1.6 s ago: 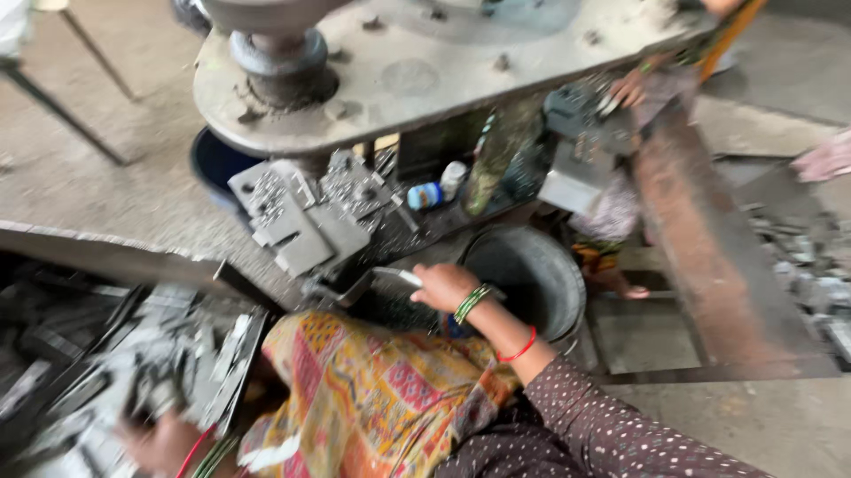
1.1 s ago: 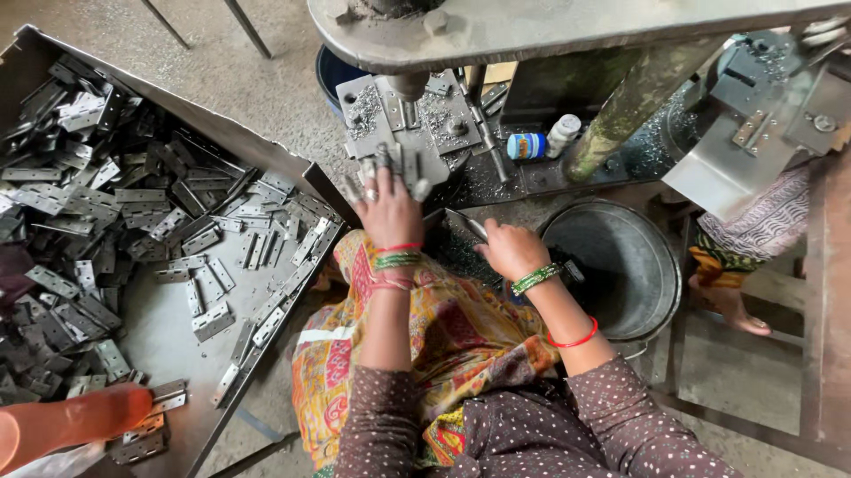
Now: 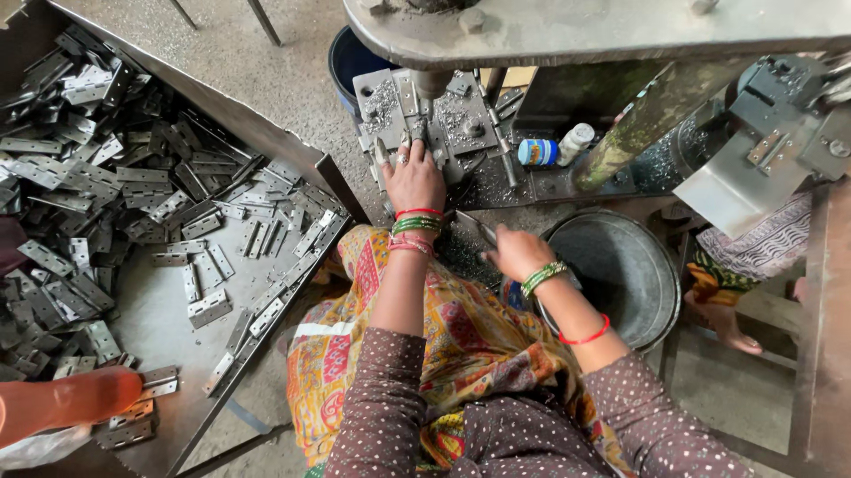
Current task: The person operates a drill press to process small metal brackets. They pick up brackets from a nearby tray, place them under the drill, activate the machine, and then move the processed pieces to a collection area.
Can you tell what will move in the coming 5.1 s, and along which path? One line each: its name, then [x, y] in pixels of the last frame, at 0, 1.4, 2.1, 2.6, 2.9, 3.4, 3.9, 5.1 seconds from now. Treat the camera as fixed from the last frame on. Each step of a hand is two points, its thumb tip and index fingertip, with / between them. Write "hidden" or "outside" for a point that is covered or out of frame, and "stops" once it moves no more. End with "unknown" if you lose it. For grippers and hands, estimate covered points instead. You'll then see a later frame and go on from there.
metal drill press lever: [476, 228] [486, 259] [493, 261] [495, 250] [494, 248] [499, 249] [494, 254] [498, 261]
small steel hinge bracket: [418, 130] [417, 130] [425, 129] [453, 201] [432, 155] [450, 188] [438, 153] [430, 134]
left hand: [428, 162]/[427, 158] [430, 160]/[429, 156] [430, 156]/[432, 158] [461, 221]/[459, 208] [439, 176]/[437, 172] [467, 217]/[453, 203] [446, 177]/[442, 170] [440, 163]/[440, 162]
right hand: [487, 258]/[506, 247] [493, 281]/[508, 271] [497, 283]/[515, 276] [511, 245]/[526, 236] [509, 247]/[523, 238] [510, 250]/[522, 240] [501, 270]/[521, 262] [503, 283]/[520, 273]

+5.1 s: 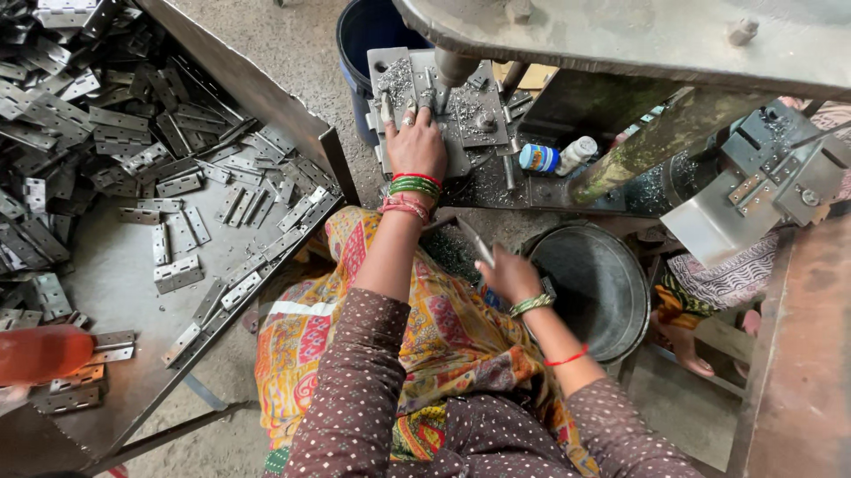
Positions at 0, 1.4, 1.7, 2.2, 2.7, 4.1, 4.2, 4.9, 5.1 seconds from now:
metal drill press lever: [475, 240] [522, 217] [516, 221] [476, 221] [470, 223] [466, 236] [468, 228] [466, 218] [465, 238]
small steel hinge bracket: [425, 96] [422, 92] [422, 92] [422, 92] [422, 92] [413, 57] [412, 57] [409, 49] [407, 46]
small steel hinge bracket: [161, 244] [151, 240] [155, 243] [336, 121] [423, 147] [412, 98] [413, 97] [411, 83] [410, 80]
left hand: [431, 130]/[431, 129] [198, 251]/[170, 242] [197, 249]/[182, 241] [376, 152]/[375, 141] [441, 181]/[428, 162] [424, 136]/[425, 136] [423, 135]/[424, 137] [419, 120]/[421, 123] [418, 122]/[421, 124]
right hand: [477, 262]/[495, 255] [542, 220]/[553, 211] [530, 222]/[543, 212] [492, 232]/[501, 219] [479, 230]/[488, 219] [467, 259]/[485, 253] [469, 253]/[490, 246] [469, 246]/[491, 239] [466, 254]/[483, 253]

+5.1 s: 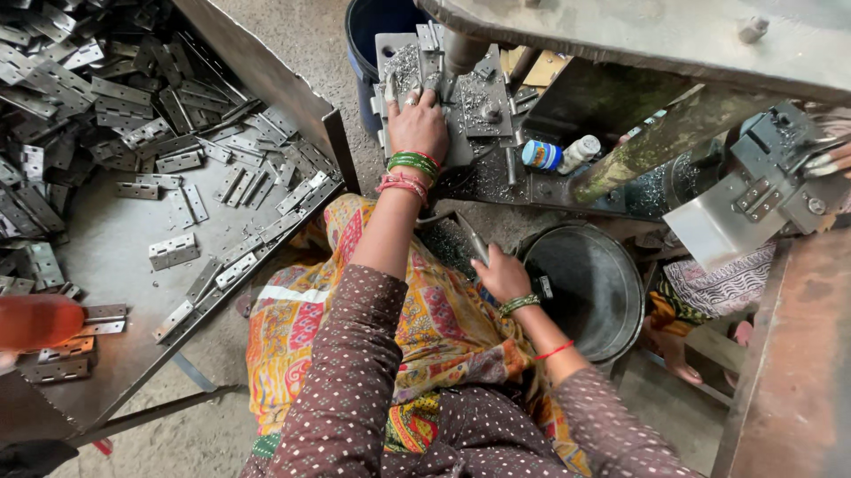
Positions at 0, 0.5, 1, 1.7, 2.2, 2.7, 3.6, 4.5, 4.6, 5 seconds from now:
metal drill press lever: [473, 239] [475, 218] [473, 222] [476, 221] [471, 239] [472, 229] [475, 246] [527, 198] stops
small steel hinge bracket: [432, 72] [433, 114] [439, 142] [441, 131] [435, 107] [433, 93] [427, 83] [441, 76] stops
small steel hinge bracket: [173, 251] [173, 251] [173, 251] [173, 251] [173, 251] [173, 251] [173, 251] [164, 243] stops
left hand: [434, 117]/[436, 120] [443, 149]/[439, 151] [443, 153]/[434, 134] [451, 164]/[442, 152] [439, 140]/[437, 136] [434, 125]/[433, 124] [430, 130]/[429, 131] [189, 237]/[158, 229] [198, 238]/[162, 223] [214, 224]/[202, 206]
right hand: [474, 256]/[491, 255] [486, 223]/[505, 213] [487, 222]/[506, 209] [487, 226]/[501, 213] [467, 256]/[488, 245] [473, 255]/[494, 247] [470, 261]/[487, 253] [532, 232]/[554, 229] [536, 232]/[558, 229] [537, 227]/[560, 227]

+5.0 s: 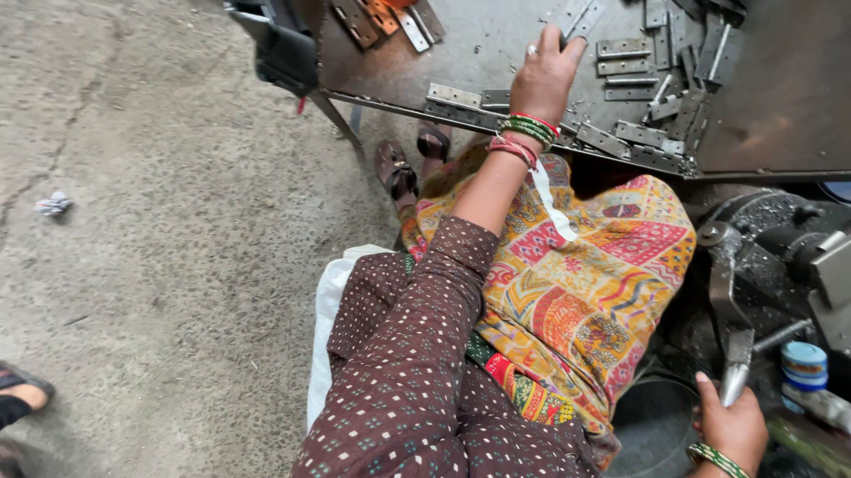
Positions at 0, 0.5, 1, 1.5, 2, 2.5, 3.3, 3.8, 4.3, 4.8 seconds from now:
metal drill press lever: [735, 358] [721, 328] [684, 323] [690, 323] [651, 317] [652, 317] [673, 321] [702, 340] [701, 327] [697, 328]
small steel hinge bracket: [558, 37] [620, 96] outside outside outside outside outside outside outside outside
left hand: [561, 59]/[581, 35] [600, 93]/[620, 83] [770, 308]/[804, 302] [796, 274]/[796, 263] [800, 269]/[797, 262] [805, 263]/[795, 256] [814, 252]/[802, 250] [802, 311]/[826, 306] [781, 263]/[804, 223] [804, 274]/[801, 264]
right hand: [700, 377]/[709, 397] [686, 344]/[699, 364] [662, 334]/[683, 351] [659, 335]/[682, 353] [630, 327]/[638, 339] [626, 326]/[637, 337] [652, 331]/[664, 344] [710, 350]/[736, 360] [697, 348]/[722, 354] [689, 346]/[711, 352]

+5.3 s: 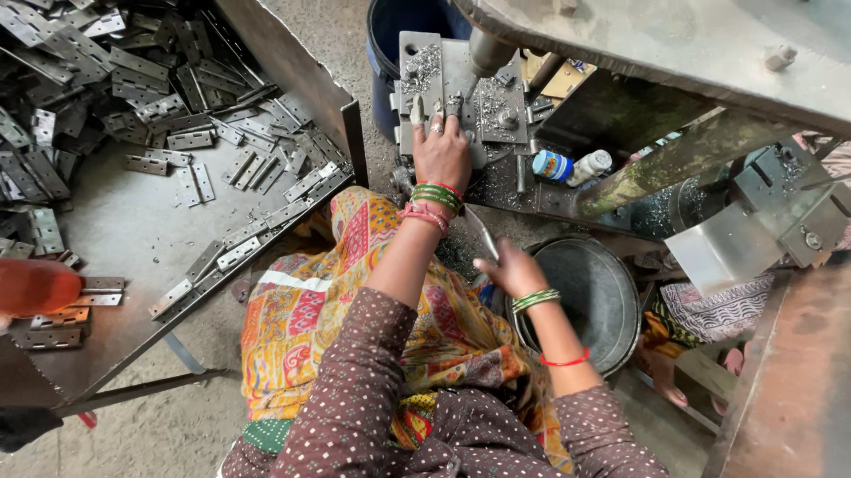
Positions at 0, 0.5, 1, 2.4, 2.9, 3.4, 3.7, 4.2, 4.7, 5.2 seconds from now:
metal drill press lever: [481, 232] [477, 245] [479, 244] [519, 217] [504, 243] [517, 272] [517, 272] [483, 227] [483, 222] [477, 244]
small steel hinge bracket: [455, 106] [454, 99] [455, 83] [462, 91] [462, 91] [462, 91] [462, 91] [462, 91] [459, 81] [460, 65]
dark steel hinge bracket: [203, 260] [203, 260] [203, 260] [199, 228] [471, 213] [499, 245] [504, 230] [467, 146] [455, 120] [455, 107]
left hand: [457, 138]/[457, 135] [455, 140]/[453, 139] [459, 129]/[459, 132] [200, 241]/[185, 222] [455, 222]/[451, 195] [480, 250]/[487, 228] [479, 267]/[497, 236] [468, 181]/[473, 163] [461, 150]/[456, 144] [458, 142]/[455, 137]
right hand: [476, 259]/[501, 252] [473, 266]/[495, 257] [477, 261]/[495, 261] [522, 247]/[546, 244] [506, 253]/[510, 220] [509, 253]/[512, 242] [519, 239]/[515, 232] [499, 234]/[495, 225] [493, 237]/[500, 227] [471, 265]/[493, 257]

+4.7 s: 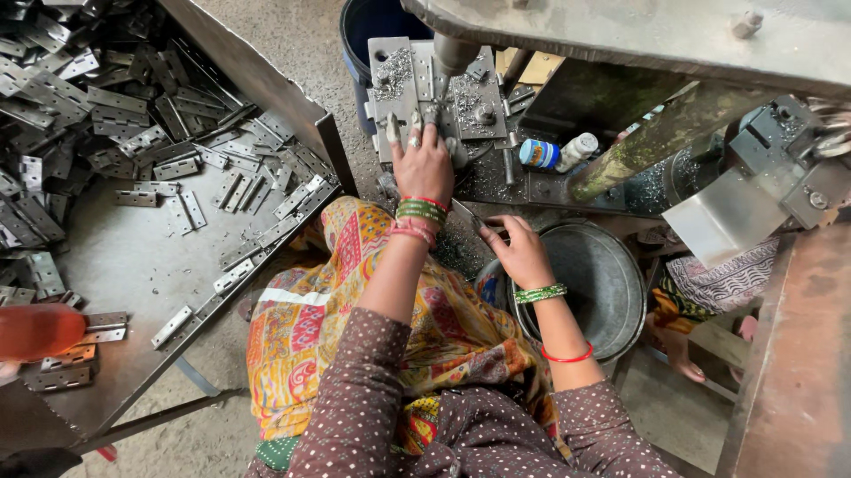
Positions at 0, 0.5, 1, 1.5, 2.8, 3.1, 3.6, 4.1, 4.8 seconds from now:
metal drill press lever: [471, 216] [470, 238] [470, 240] [471, 238] [472, 219] [471, 219] [470, 219] [472, 221] [477, 227]
small steel hinge bracket: [428, 77] [427, 61] [426, 60] [424, 52] hidden hidden hidden hidden hidden
dark steel hinge bracket: [429, 117] [429, 104] [430, 104] [428, 92] [462, 167] [448, 152] [436, 124] [435, 117] [433, 106]
left hand: [441, 146]/[436, 141] [437, 139]/[434, 134] [438, 142]/[435, 140] [434, 121]/[432, 124] [451, 187]/[449, 170] [425, 163]/[426, 150] [420, 154]/[413, 130] [437, 150]/[432, 148] [440, 138]/[438, 141]
right hand: [482, 230]/[489, 220] [466, 260]/[487, 250] [471, 261]/[490, 253] [474, 257]/[493, 252] [484, 230]/[501, 214] [484, 227]/[501, 211] [483, 230]/[497, 216] [482, 232]/[497, 219] [476, 255]/[498, 246]

